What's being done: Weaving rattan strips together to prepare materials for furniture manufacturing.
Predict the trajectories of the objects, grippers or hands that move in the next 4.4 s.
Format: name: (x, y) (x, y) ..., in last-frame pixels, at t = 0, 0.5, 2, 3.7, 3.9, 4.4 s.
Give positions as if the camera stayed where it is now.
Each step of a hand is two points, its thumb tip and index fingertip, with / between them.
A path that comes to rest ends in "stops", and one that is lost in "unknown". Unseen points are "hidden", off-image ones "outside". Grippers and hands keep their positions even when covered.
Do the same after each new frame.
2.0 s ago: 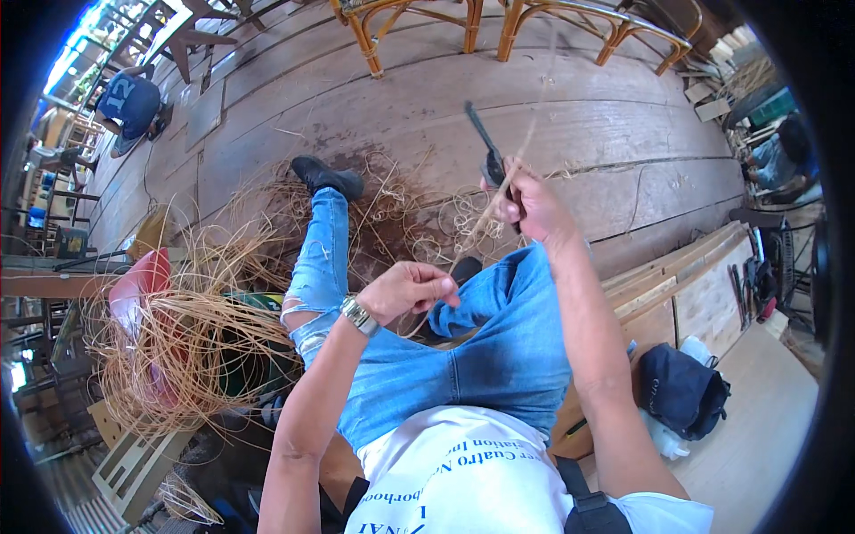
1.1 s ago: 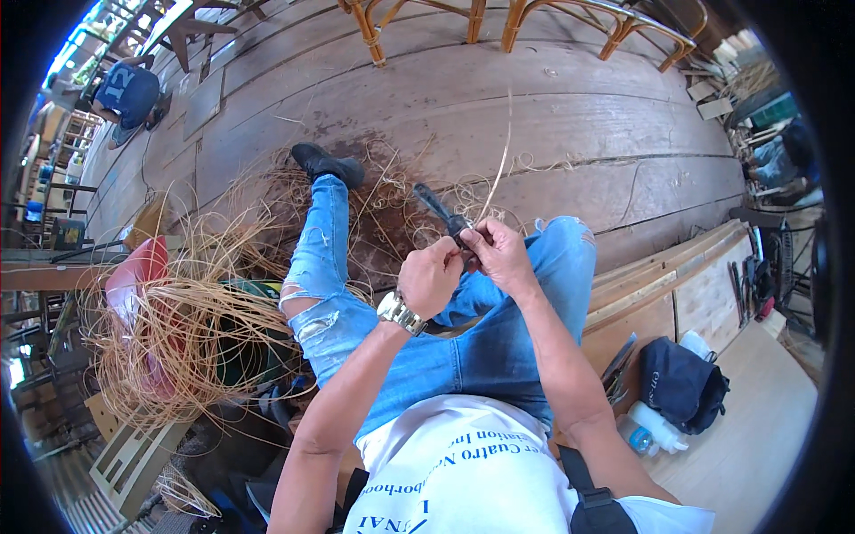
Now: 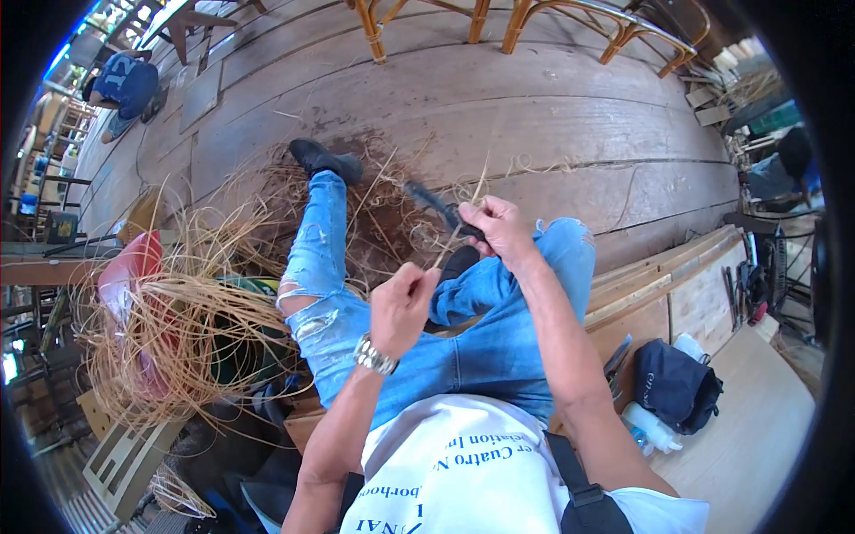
black spokeshave: (454, 218) (525, 150) (517, 148) (485, 236) (479, 240) (504, 220)
thin rattan strip: (470, 207) (462, 195) (485, 195) (495, 224) (488, 227) (433, 151)
left hand: (432, 274)/(416, 289) (299, 350)/(278, 308) (407, 258)/(397, 262) (503, 256)/(492, 261) (496, 260)/(492, 264) (416, 197)/(415, 210)
right hand: (469, 197)/(475, 215) (532, 146)/(535, 164) (526, 142)/(530, 162) (500, 237)/(508, 240) (499, 243)/(505, 245) (515, 215)/(526, 223)

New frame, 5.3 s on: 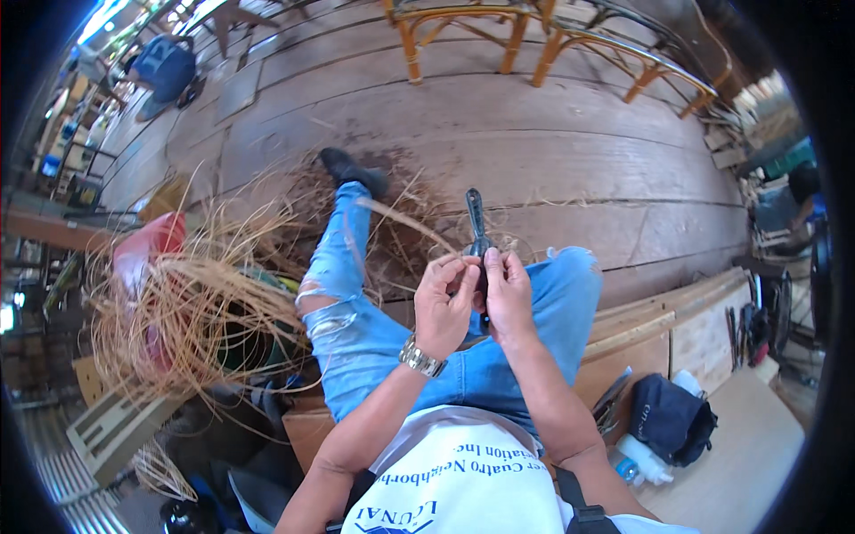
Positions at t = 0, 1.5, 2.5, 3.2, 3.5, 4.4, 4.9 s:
black spokeshave: (480, 251) (541, 302) (454, 292) (512, 225) (533, 192) (530, 215) (497, 214)
thin rattan strip: (414, 226) (489, 258) (484, 263) (457, 295) (430, 315) (463, 275) (413, 263)
left hand: (475, 276)/(470, 257) (463, 290)/(465, 297) (447, 318)/(446, 321) (369, 386)/(354, 399) (286, 454)/(283, 463) (412, 314)/(394, 325) (331, 353)/(320, 314)
right hand: (494, 249)/(490, 269) (561, 292)/(560, 301) (459, 292)/(469, 302) (521, 215)/(525, 234) (539, 176)/(539, 192) (538, 206)/(534, 221) (507, 203)/(513, 222)

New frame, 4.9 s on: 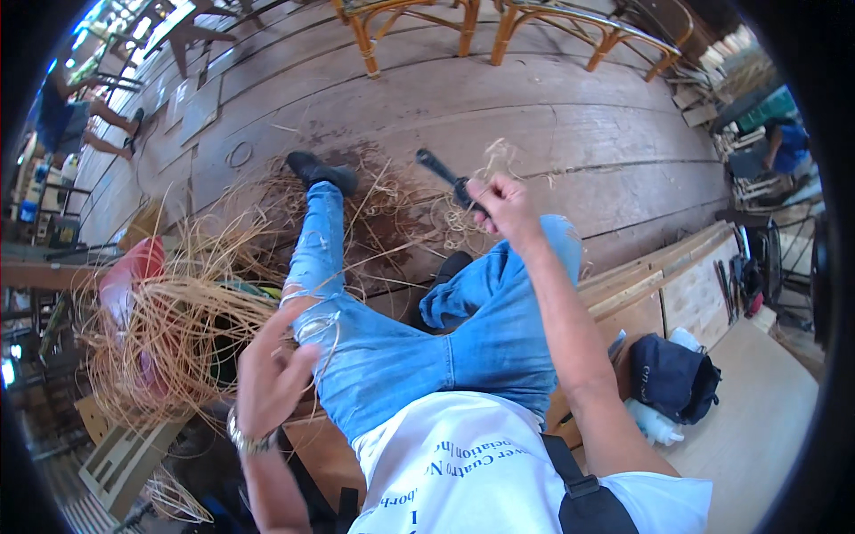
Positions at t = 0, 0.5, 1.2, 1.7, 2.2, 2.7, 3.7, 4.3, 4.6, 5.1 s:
black spokeshave: (465, 192) (432, 222) (570, 170) (466, 213) (629, 176) (618, 177) hidden (482, 265) (459, 252) (437, 261)
thin rattan strip: (387, 252) (375, 257) (383, 265) (430, 301) (376, 233) (258, 158) (450, 192) (290, 236) (340, 209) (414, 210)
left hand: (315, 351)/(300, 315) (428, 238)/(429, 255) (271, 344)/(278, 354) (454, 241)/(454, 242) (226, 276)/(228, 281) (101, 227)/(108, 230) (437, 195)/(448, 214) (270, 207)/(283, 204) (332, 192)/(342, 198) (421, 187)/(410, 194)
right hand: (474, 180)/(482, 199) (436, 212)/(448, 228) (577, 160)/(581, 178) (476, 198)/(487, 213) (632, 166)/(630, 181) (622, 170)/(623, 181) (427, 330)/(425, 319) (493, 252)/(501, 254) (472, 246)/(478, 246) (447, 254)/(452, 265)

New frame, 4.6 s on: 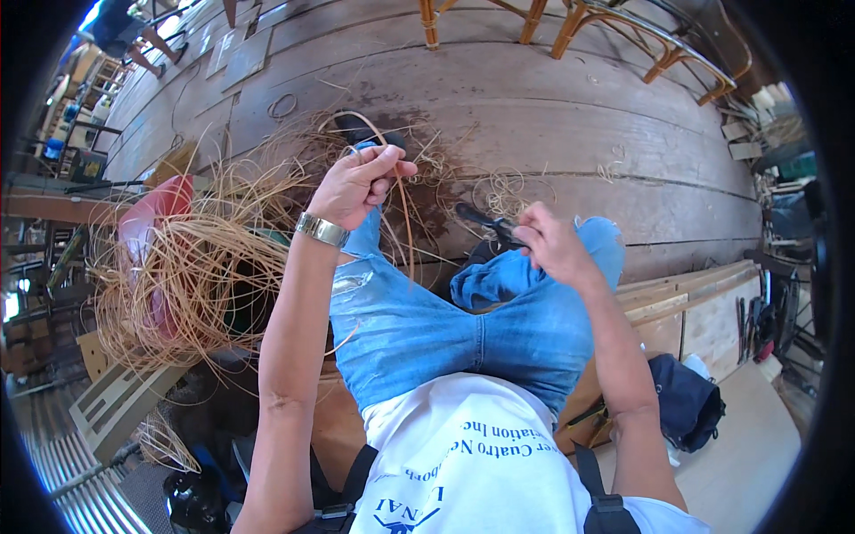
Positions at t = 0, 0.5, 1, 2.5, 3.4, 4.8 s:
black spokeshave: (506, 232) (485, 238) (466, 248) (618, 174) (495, 239) (566, 164)
thin rattan strip: (395, 167) (469, 182) (444, 186) (390, 274) (486, 225) (437, 290)
left hand: (390, 148)/(398, 157) (479, 160)/(466, 166) (408, 140)/(421, 141) (325, 351)/(335, 380) (498, 255)/(493, 270) (305, 302)/(335, 319)
right hand: (521, 229)/(526, 231) (497, 232)/(499, 245) (474, 242)/(482, 255) (636, 167)/(634, 179) (511, 237)/(515, 249) (581, 156)/(585, 174)

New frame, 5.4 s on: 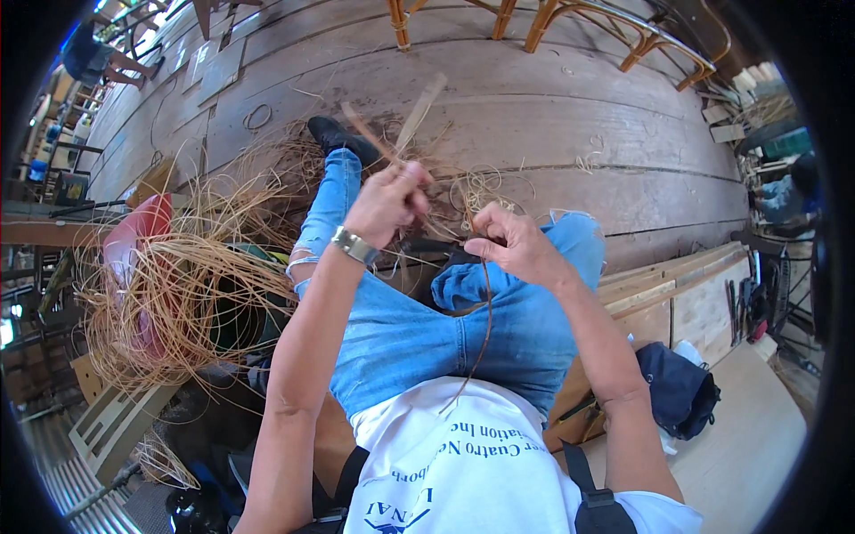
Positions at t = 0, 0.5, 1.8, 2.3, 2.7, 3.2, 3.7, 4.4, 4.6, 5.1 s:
black spokeshave: (461, 251) (536, 270) (472, 214) (479, 188) (500, 185) (619, 179) (497, 222) (517, 277) (506, 285) (565, 315)
thin rattan strip: (474, 247) (560, 288) (450, 248) (471, 213) (425, 228) (367, 155) (505, 189) (388, 105) (434, 181) (454, 165)
left hand: (416, 170)/(425, 188) (191, 154)/(195, 139) (476, 227)/(472, 235) (466, 220)/(461, 246) (411, 271)/(405, 299) (302, 127)/(320, 126) (500, 232)/(514, 197) (362, 86)/(350, 84) (482, 247)/(481, 225) (442, 162)/(439, 167)
right hand: (473, 249)/(483, 234) (540, 269)/(542, 222) (480, 209)/(487, 223) (486, 182)/(498, 201) (537, 168)/(540, 189) (633, 179)/(631, 187) (511, 234)/(514, 226) (522, 301)/(535, 300) (513, 307)/(527, 306) (573, 341)/(583, 346)

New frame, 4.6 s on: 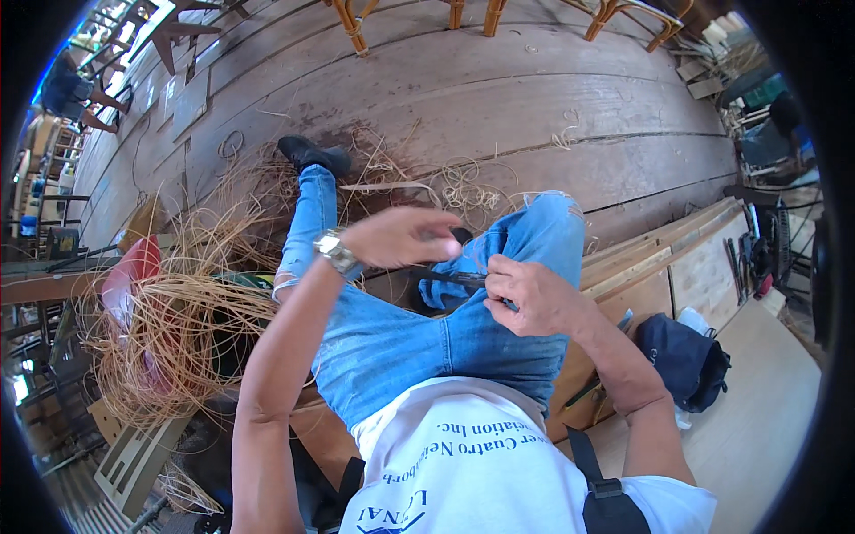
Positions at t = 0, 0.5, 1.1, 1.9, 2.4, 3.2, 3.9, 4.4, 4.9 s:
black spokeshave: (478, 283) (545, 306) (576, 364) (577, 352) (577, 352) (577, 352) (585, 356) (610, 352) (488, 287)
thin rattan strip: (394, 187) (416, 166) (306, 93) (427, 247) (412, 227) (420, 213) (398, 216) (543, 202) (420, 220)
left hand: (450, 247)/(451, 223) (404, 165)/(402, 170) (217, 63)/(232, 55) (324, 265)/(325, 271) (409, 242)/(416, 239) (434, 231)/(454, 242) (390, 232)/(402, 234) (509, 257)/(509, 270) (466, 236)/(470, 254)
right hand: (492, 304)/(505, 300) (561, 329)/(572, 334) (581, 365)/(581, 374) (524, 204)/(533, 216) (438, 230)/(447, 238) (631, 359)/(627, 364) (566, 372)/(571, 371) (592, 364)/(595, 365) (504, 308)/(513, 305)

